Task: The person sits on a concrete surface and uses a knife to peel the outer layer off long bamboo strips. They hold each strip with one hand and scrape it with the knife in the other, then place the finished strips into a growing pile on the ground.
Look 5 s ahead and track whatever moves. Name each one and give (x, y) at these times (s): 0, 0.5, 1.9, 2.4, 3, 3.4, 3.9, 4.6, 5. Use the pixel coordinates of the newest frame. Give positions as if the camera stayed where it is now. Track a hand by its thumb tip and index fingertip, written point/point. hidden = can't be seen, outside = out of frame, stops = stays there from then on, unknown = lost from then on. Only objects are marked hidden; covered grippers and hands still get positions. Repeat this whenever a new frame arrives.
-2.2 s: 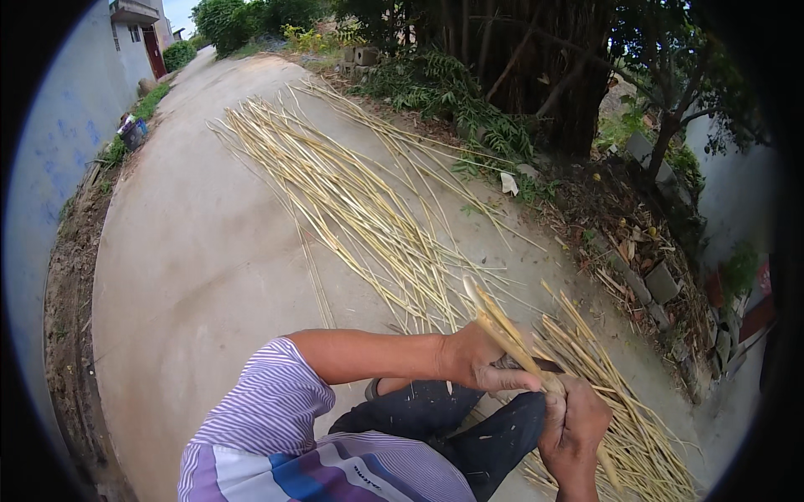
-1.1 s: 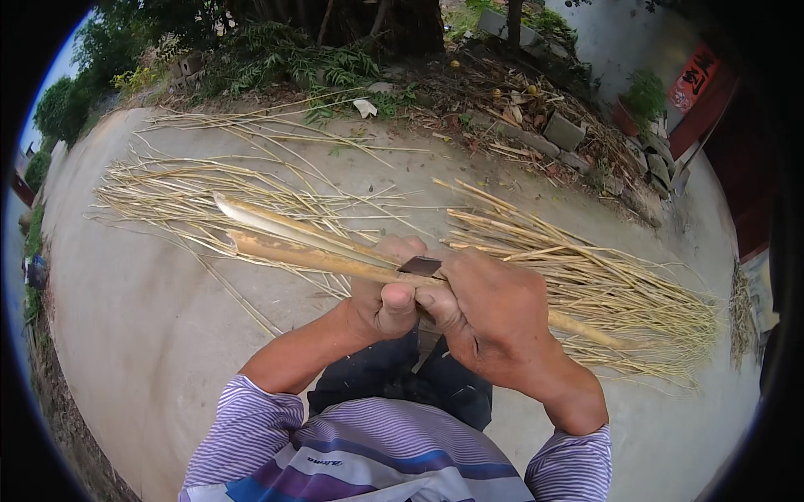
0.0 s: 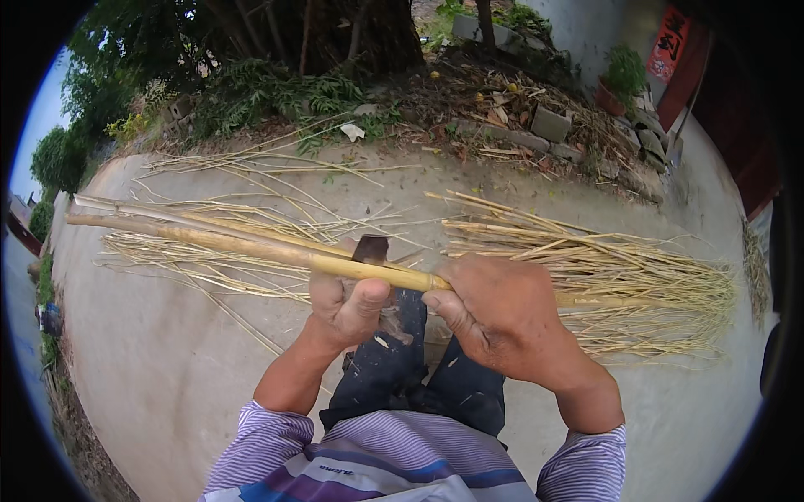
long yellow bamboo cane: (415, 280) (415, 297) (395, 303) (361, 308) (364, 278) (359, 270) (348, 293) (319, 295) (315, 295)
dark-bladed knife with wrapped handle: (368, 261) (390, 280) (363, 295) (386, 303) (304, 262) (301, 253) (379, 286) (339, 287) (331, 287)
left hand: (380, 292)/(378, 260) (400, 321)/(394, 291) (370, 324)/(365, 288) (387, 336)/(372, 300) (296, 287)/(310, 267) (304, 273)/(316, 257) (378, 306)/(375, 288) (334, 308)/(326, 279) (341, 310)/(328, 282)
right hand: (432, 300)/(458, 293) (421, 318)/(454, 308) (408, 320)/(425, 301) (392, 323)/(415, 309) (418, 303)/(423, 278) (416, 295)/(426, 287) (393, 310)/(406, 296) (377, 305)/(380, 291) (368, 301)/(382, 296)

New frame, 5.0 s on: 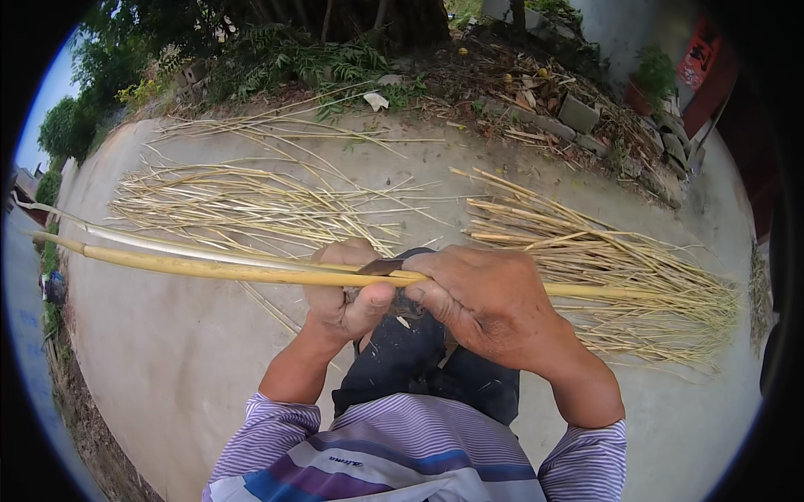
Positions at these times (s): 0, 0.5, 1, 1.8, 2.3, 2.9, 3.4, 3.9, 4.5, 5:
long yellow bamboo cane: (358, 279) (333, 297) (334, 289) (327, 268) (326, 269) (324, 263) (329, 264) (330, 259) (330, 253) (341, 249)
dark-bladed knife with wrapped handle: (376, 270) (358, 287) (315, 283) (298, 263) (310, 262) (338, 254) (349, 254) (354, 250) (349, 246) (364, 244)
left hand: (387, 298)/(370, 263) (346, 313)/(353, 280) (312, 292)/(331, 289) (300, 269)/(327, 279) (298, 266)/(332, 275) (324, 259)/(344, 271) (341, 256)/(359, 267) (342, 255)/(363, 269) (340, 250)/(356, 268) (367, 250)/(378, 267)
right hand: (421, 290)/(436, 284) (389, 309)/(405, 300) (360, 294)/(379, 292) (346, 274)/(365, 279) (347, 274)/(370, 276) (359, 266)/(381, 267) (365, 263)/(383, 264) (364, 263)/(384, 265) (381, 261)/(400, 267) (389, 260)/(404, 267)

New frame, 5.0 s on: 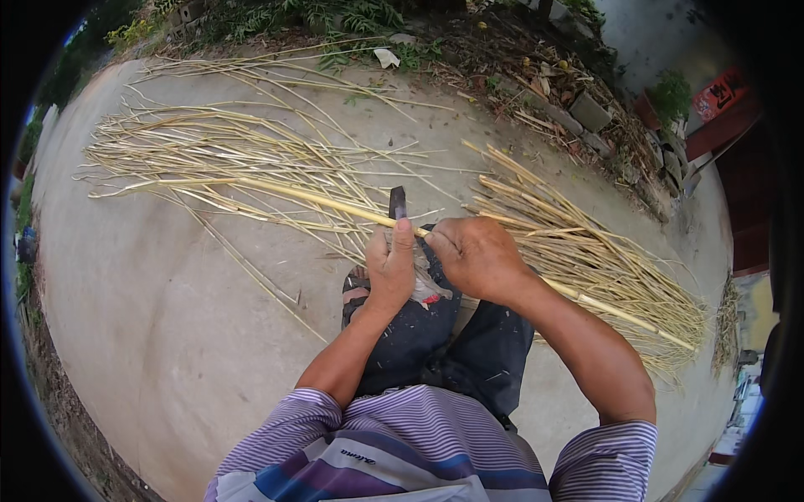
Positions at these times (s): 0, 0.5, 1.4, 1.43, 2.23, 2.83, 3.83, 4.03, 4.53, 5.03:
long yellow bamboo cane: (371, 216) (372, 222) (360, 212) (361, 211) (348, 214) (348, 214) (342, 210) (343, 205) (328, 201) (284, 218)
dark-bladed knife with wrapped handle: (397, 213) (406, 223) (387, 212) (404, 218) (387, 214) (418, 230) (399, 217) (415, 224) (406, 221) (426, 239)
left hand: (403, 221)/(407, 241) (412, 232)/(412, 246) (386, 220)/(400, 242) (395, 223)/(404, 246) (387, 222)/(394, 243) (408, 234)/(408, 254) (404, 226)/(408, 245) (420, 237)/(418, 246) (406, 230)/(407, 253) (418, 245)/(416, 271)
right hand: (434, 239)/(446, 247) (432, 246)/(444, 255) (437, 246)/(452, 260) (436, 246)/(451, 261) (443, 247)/(457, 259) (433, 251)/(447, 264) (440, 246)/(453, 259) (435, 250)/(448, 265) (441, 253)/(455, 263) (436, 262)/(453, 267)

